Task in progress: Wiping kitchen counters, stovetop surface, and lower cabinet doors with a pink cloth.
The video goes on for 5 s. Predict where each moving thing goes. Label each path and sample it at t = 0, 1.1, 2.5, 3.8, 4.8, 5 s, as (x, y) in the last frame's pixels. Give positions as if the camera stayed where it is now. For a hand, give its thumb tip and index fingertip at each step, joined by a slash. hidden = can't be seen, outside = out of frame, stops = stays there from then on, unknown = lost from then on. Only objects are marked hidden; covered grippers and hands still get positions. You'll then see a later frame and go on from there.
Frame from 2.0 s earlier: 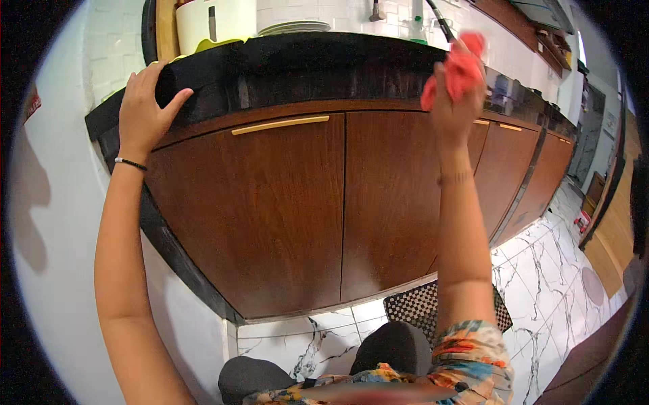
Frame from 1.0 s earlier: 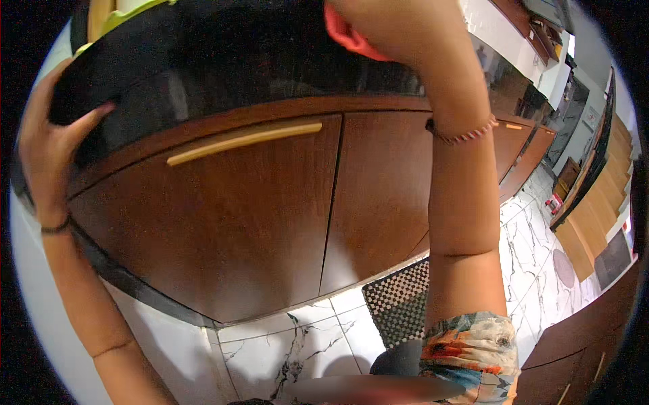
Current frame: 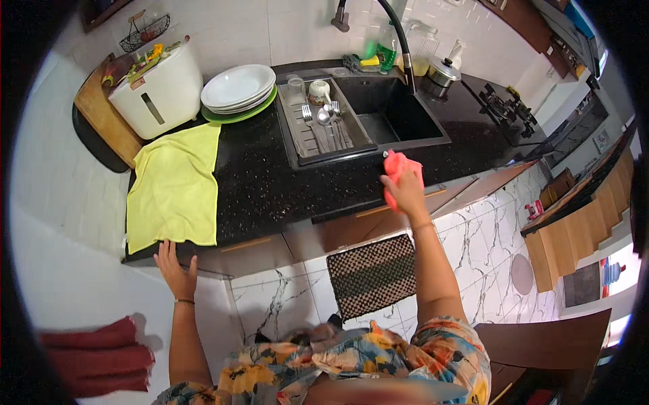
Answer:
pink cleaning cloth: (402, 174) (271, 197) (326, 195) (462, 136) (416, 182) (396, 187)
left hand: (190, 258)/(171, 240) (240, 366)/(241, 360) (259, 215)/(248, 189) (260, 210)/(247, 195) (296, 213)/(280, 180) unknown
right hand: (381, 178)/(390, 162) (263, 213)/(249, 189) (325, 216)/(311, 193) (454, 132)/(450, 124) (409, 184)/(428, 173) (389, 189)/(417, 189)

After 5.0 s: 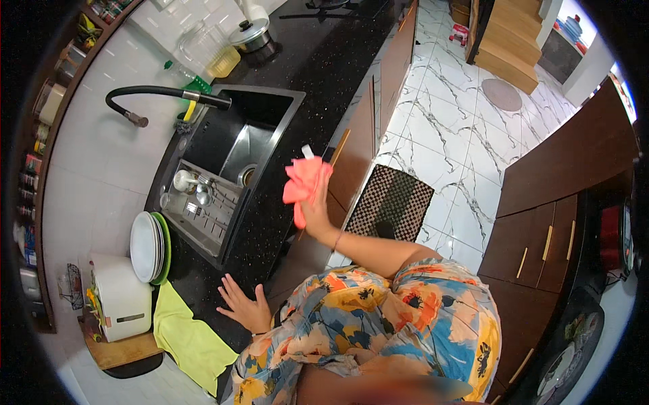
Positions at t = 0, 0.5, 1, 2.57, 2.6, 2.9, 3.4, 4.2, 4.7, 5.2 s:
pink cleaning cloth: (305, 184) (372, 69) (379, 49) (291, 33) (290, 33) (297, 42) (295, 98) (236, 92) (282, 74) (317, 109)
right hand: (302, 193)/(324, 166) (372, 67)/(371, 57) (377, 50)/(383, 39) (284, 38)/(282, 30) (284, 39)/(283, 31) (290, 50)/(287, 42) (295, 108)/(282, 93) (229, 103)/(222, 96) (278, 80)/(270, 74) (313, 121)/(302, 104)

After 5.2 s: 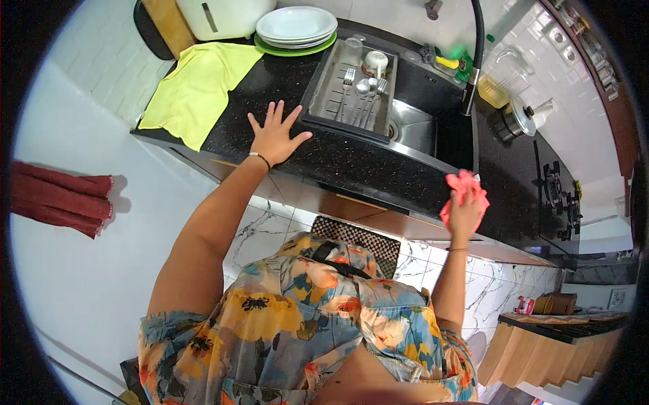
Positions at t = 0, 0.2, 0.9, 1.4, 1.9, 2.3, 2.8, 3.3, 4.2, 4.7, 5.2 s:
pink cleaning cloth: (464, 195) (387, 178) (477, 200) (458, 200) (390, 180) (509, 224) (497, 225) (542, 241) (548, 225) (549, 187) (550, 170)
right hand: (453, 193)/(468, 180) (373, 183)/(383, 162) (464, 192)/(473, 189) (454, 199)/(458, 193) (381, 191)/(389, 173) (505, 222)/(513, 218) (500, 233)/(499, 226) (541, 230)/(547, 227) (545, 227)/(550, 217) (545, 187)/(543, 181) (546, 170)/(547, 159)

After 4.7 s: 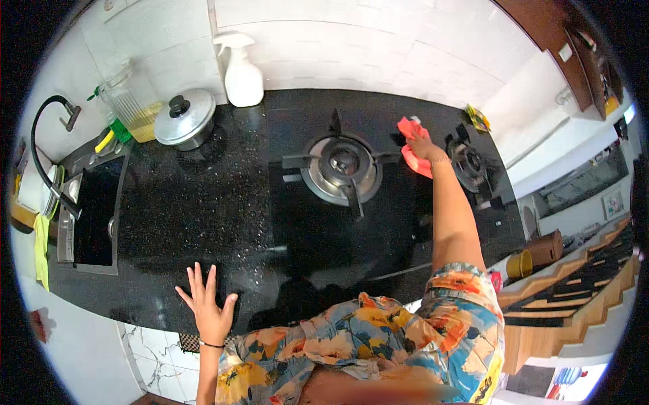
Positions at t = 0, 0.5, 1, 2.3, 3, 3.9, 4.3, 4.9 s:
pink cleaning cloth: (415, 144) (394, 119) (418, 158) (238, 143) (323, 109) (288, 123) (276, 133) (271, 182)
left hand: (235, 296)/(211, 268) (226, 295)/(206, 271) (230, 292)/(214, 265) (239, 142)/(244, 121) (313, 129)/(321, 118) (280, 142)/(284, 132) (273, 155)/(279, 141) (277, 201)/(282, 180)
right hand: (406, 148)/(402, 141) (384, 124)/(380, 108) (408, 156)/(423, 144) (366, 319)/(362, 281) (387, 302)/(385, 279) (388, 301)/(385, 281) (386, 303)/(386, 278) (386, 297)/(389, 276)

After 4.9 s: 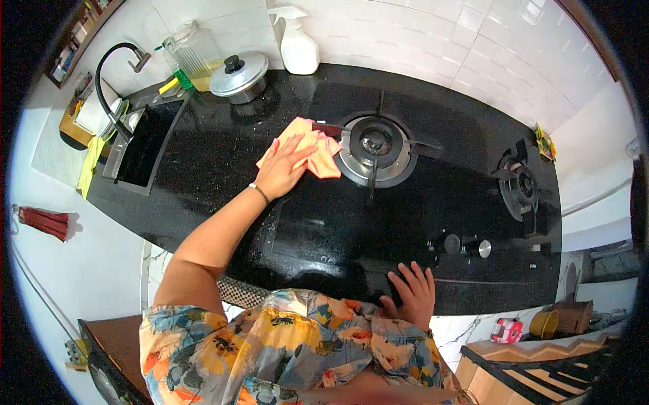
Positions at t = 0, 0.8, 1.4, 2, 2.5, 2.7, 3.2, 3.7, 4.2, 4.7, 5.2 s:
pink cleaning cloth: (304, 148) (280, 180) (368, 254) (356, 273) (495, 276) (496, 238) (455, 202) (475, 198) (459, 289) (451, 266) (409, 271)
left hand: (306, 167)/(315, 149) (282, 208)/(289, 188) (241, 251)/(238, 222) (246, 250)/(241, 219) (292, 250)/(282, 222) (315, 254)/(302, 226) (309, 253)/(293, 228) (306, 250)/(291, 227) unknown
right hand: (381, 298)/(392, 276) (393, 277)/(404, 263) (354, 249)/(372, 236) (343, 280)/(351, 264) (497, 271)/(504, 265) (491, 235)/(493, 225) (452, 227)/(440, 200) (466, 202)/(463, 187) (451, 294)/(453, 282) (427, 267)/(454, 242) (380, 281)/(405, 251)

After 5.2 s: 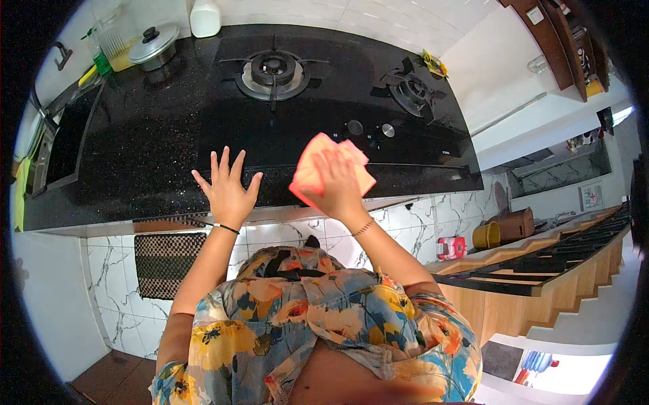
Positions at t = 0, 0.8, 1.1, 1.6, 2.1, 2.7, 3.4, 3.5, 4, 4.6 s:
pink cleaning cloth: (329, 171) (403, 163) (408, 134) (393, 174) (310, 135) (396, 181) (436, 148) (440, 138) (433, 99) (410, 74)
right hand: (304, 188)/(319, 154) (393, 162)/(395, 145) (396, 133)/(392, 119) (383, 171)/(384, 158) (288, 137)/(292, 115) (386, 180)/(388, 168) (422, 144)/(418, 132) (432, 136)/(428, 124) (427, 99)/(418, 92) (401, 77)/(392, 70)

